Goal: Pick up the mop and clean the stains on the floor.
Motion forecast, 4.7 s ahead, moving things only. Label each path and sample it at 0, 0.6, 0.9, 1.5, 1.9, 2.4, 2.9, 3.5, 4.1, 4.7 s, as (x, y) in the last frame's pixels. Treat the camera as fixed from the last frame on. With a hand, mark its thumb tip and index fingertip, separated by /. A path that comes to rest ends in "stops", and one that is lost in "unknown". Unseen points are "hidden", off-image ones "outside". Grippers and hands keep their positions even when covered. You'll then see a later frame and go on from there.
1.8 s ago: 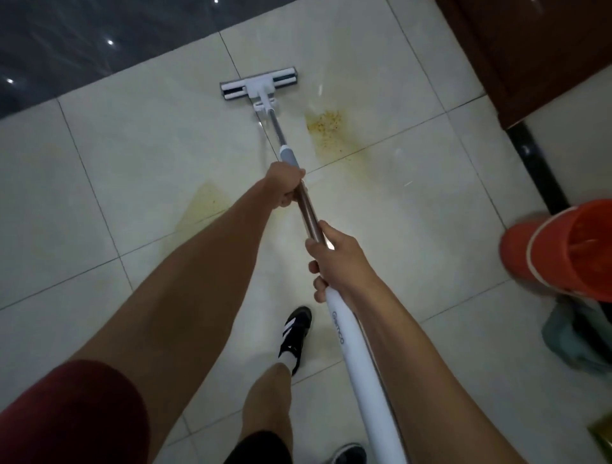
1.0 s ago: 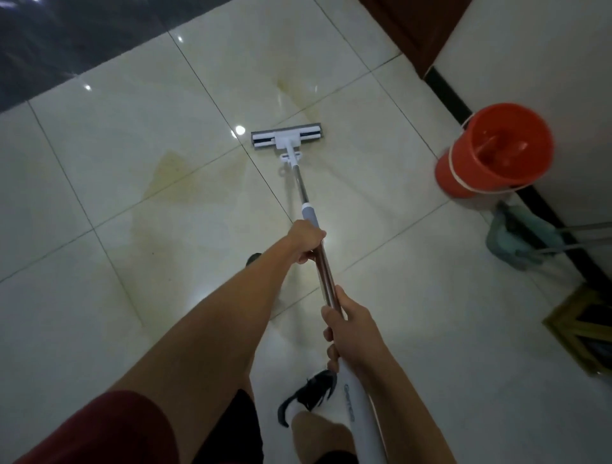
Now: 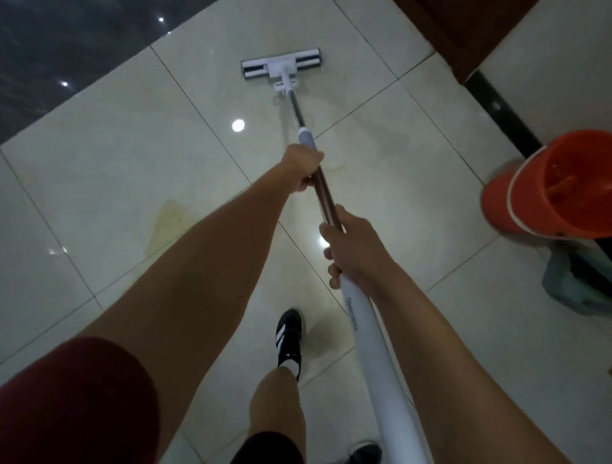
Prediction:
white and steel sponge mop: (322, 191) (355, 208) (410, 321) outside (480, 339) (518, 298) outside outside outside (468, 161)
left hand: (321, 154)/(313, 162) (354, 172)/(342, 177) (401, 274)/(388, 274) (462, 400)/(453, 385) (457, 282)/(449, 277) (485, 245)/(481, 252) outside outside outside (420, 142)/(418, 150)
right hand: (326, 224)/(321, 221) (365, 243)/(369, 224) (428, 386)/(420, 374) outside (510, 402)/(499, 389) (557, 346)/(550, 343) outside outside outside (546, 193)/(495, 151)

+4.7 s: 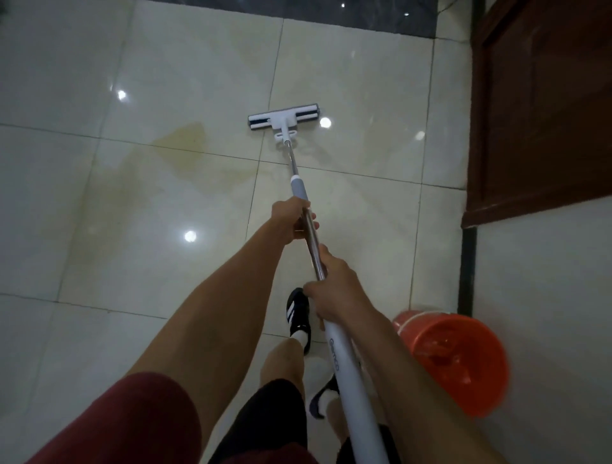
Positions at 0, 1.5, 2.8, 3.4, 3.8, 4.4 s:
white and steel sponge mop: (312, 239) (230, 216) (303, 311) (279, 336) (189, 289) (46, 229)
left hand: (308, 208)/(309, 214) (217, 194)/(222, 200) (284, 280)/(289, 284) (256, 306)/(258, 308) (175, 269)/(181, 272) (40, 213)/(49, 218)
right hand: (308, 285)/(319, 243) (240, 242)/(230, 209) (337, 363)/(307, 328) (310, 392)/(280, 353) (205, 323)/(182, 295) (52, 246)/(43, 226)

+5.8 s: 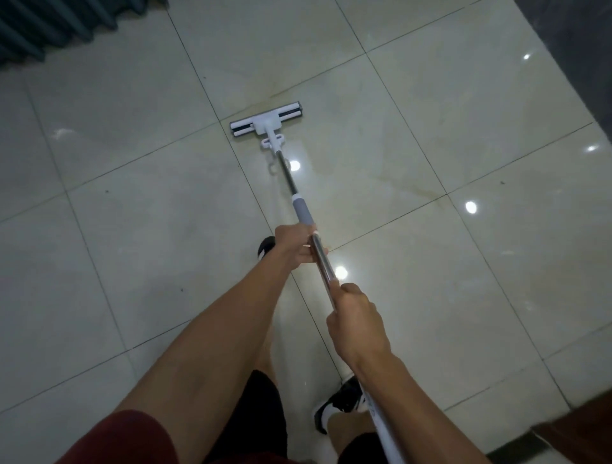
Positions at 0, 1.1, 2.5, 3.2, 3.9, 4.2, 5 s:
white and steel sponge mop: (322, 258) (225, 181) (152, 117) (184, 244) outside (277, 457) (170, 303)
left hand: (318, 235)/(314, 238) (230, 167)/(233, 172) (157, 102)/(164, 113) (197, 224)/(200, 232) (304, 410)/(301, 408) (290, 394)/(286, 393) (200, 277)/(195, 282)
right hand: (341, 311)/(334, 277) (228, 221)/(227, 205) (149, 135)/(148, 131) (175, 293)/(179, 277) outside outside (115, 366)/(141, 332)

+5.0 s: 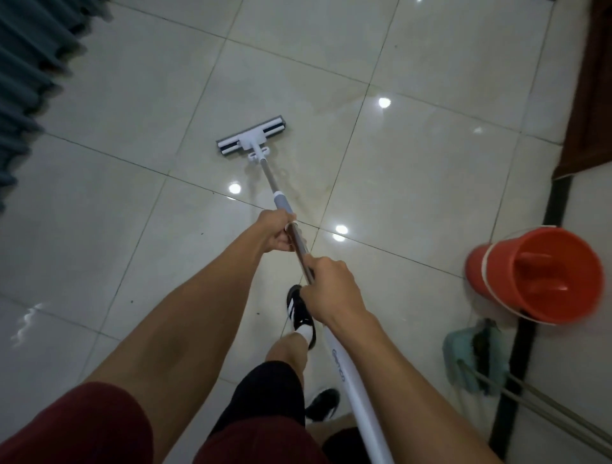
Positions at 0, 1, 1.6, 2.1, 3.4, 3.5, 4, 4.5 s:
white and steel sponge mop: (298, 241) outside (198, 458) (254, 290) (297, 127) (291, 155) (261, 307) (261, 310)
left hand: (295, 221)/(295, 228) outside/(242, 459) (218, 414)/(216, 414) (267, 265)/(264, 270) (309, 120)/(305, 125) (310, 146)/(303, 150) (286, 287)/(279, 282) (285, 289)/(279, 286)
right hand: (313, 286)/(303, 263) outside outside (235, 337)/(234, 324) (280, 149)/(280, 139) (269, 182)/(269, 171) (224, 360)/(212, 355) (228, 359)/(230, 352)

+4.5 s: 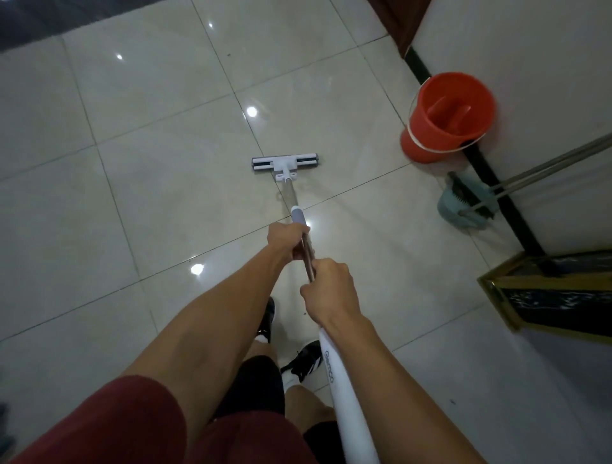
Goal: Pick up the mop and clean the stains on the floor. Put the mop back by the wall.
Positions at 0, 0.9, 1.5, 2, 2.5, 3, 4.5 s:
white and steel sponge mop: (307, 251) (271, 76) (295, 46) (375, 59) (407, 9) outside outside
left hand: (309, 233)/(303, 239) (274, 72)/(270, 82) (295, 43)/(292, 55) (364, 63)/(361, 70) (374, 35)/(374, 38) outside outside
right hand: (316, 285)/(314, 280) (276, 81)/(274, 80) (303, 44)/(300, 42) (399, 56)/(393, 58) outside outside outside

